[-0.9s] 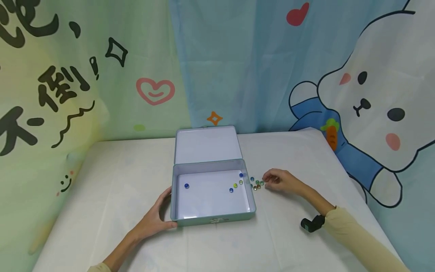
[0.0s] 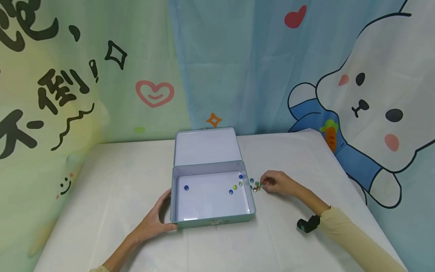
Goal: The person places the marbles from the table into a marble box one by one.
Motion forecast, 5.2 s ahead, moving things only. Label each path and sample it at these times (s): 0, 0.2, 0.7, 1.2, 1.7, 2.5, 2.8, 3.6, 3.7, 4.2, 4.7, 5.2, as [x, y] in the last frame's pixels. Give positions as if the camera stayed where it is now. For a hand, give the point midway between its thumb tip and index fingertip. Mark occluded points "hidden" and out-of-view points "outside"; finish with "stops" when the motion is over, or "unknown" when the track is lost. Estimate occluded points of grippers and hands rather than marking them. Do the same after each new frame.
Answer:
clear green glass marble: [262, 184] [262, 183] [260, 170] [232, 165] [200, 174] [193, 185] stops
right hand: [266, 184] [268, 182] [264, 170] [238, 165] [207, 174] [202, 186] [201, 186] [207, 178] [212, 176] [254, 170] [266, 187] [263, 188]

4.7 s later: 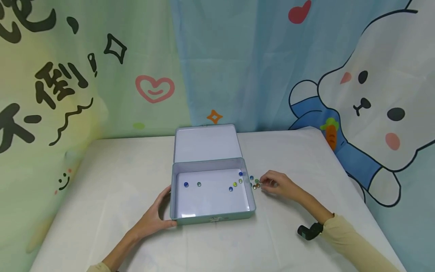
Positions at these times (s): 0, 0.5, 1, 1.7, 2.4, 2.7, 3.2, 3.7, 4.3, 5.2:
amber glass marble: [258, 185] [257, 185] [257, 186] [257, 185] [260, 177] [256, 170] [239, 163] [210, 165] [194, 180] [191, 185]
right hand: [266, 184] [263, 185] [262, 185] [262, 185] [266, 176] [262, 170] [245, 164] [217, 165] [201, 180] [200, 187]

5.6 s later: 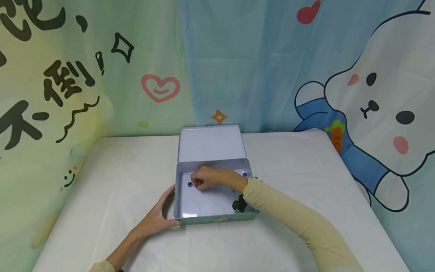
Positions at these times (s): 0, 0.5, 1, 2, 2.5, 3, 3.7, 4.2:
amber glass marble: [196, 186] [232, 186] stops
clear marble with dark swirl: [258, 188] [258, 188] [258, 188] [258, 188] [259, 188] [259, 188] [261, 182] [247, 165]
right hand: [203, 187] [220, 174] [268, 182] [263, 188] [263, 188] [264, 189] [266, 179] [253, 167]

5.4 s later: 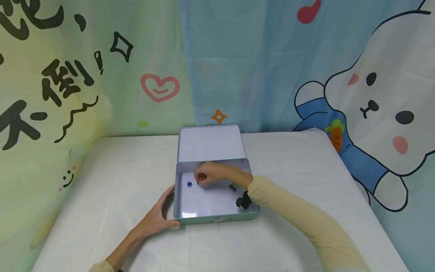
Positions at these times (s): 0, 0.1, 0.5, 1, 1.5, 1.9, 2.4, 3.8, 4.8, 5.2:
green glass marble: [261, 182] [261, 182] [261, 182] [261, 182] [261, 182] [261, 182] [261, 182] [261, 182] [261, 180] [258, 169]
right hand: [206, 182] [205, 183] [205, 184] [205, 182] [231, 170] [260, 168] [266, 180] [264, 182] [265, 178] [262, 167]

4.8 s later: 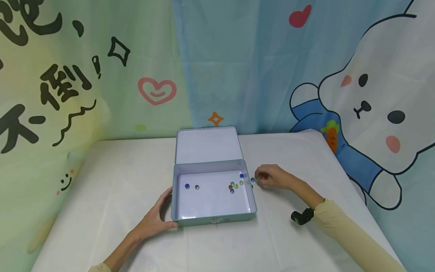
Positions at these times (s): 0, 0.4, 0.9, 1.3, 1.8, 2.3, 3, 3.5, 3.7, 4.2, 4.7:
green glass marble: [257, 180] [254, 169] [235, 162] [206, 171] [200, 181] [203, 183] [211, 186] stops
right hand: [262, 178] [259, 168] [240, 163] [213, 172] [208, 183] [210, 184] [210, 179] [241, 160] [251, 162] [259, 184] [257, 186]

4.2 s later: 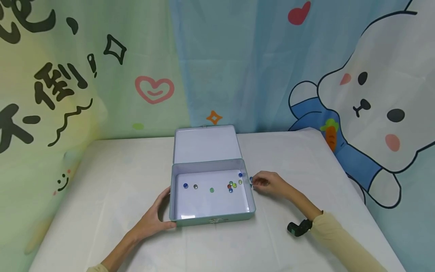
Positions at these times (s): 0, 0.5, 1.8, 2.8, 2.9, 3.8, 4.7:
light blue glass marble: [251, 185] [252, 185] [251, 185] [253, 180] [256, 178] [211, 174] [203, 182]
right hand: [258, 183] [255, 185] [255, 185] [259, 180] [261, 177] [218, 173] [209, 182]

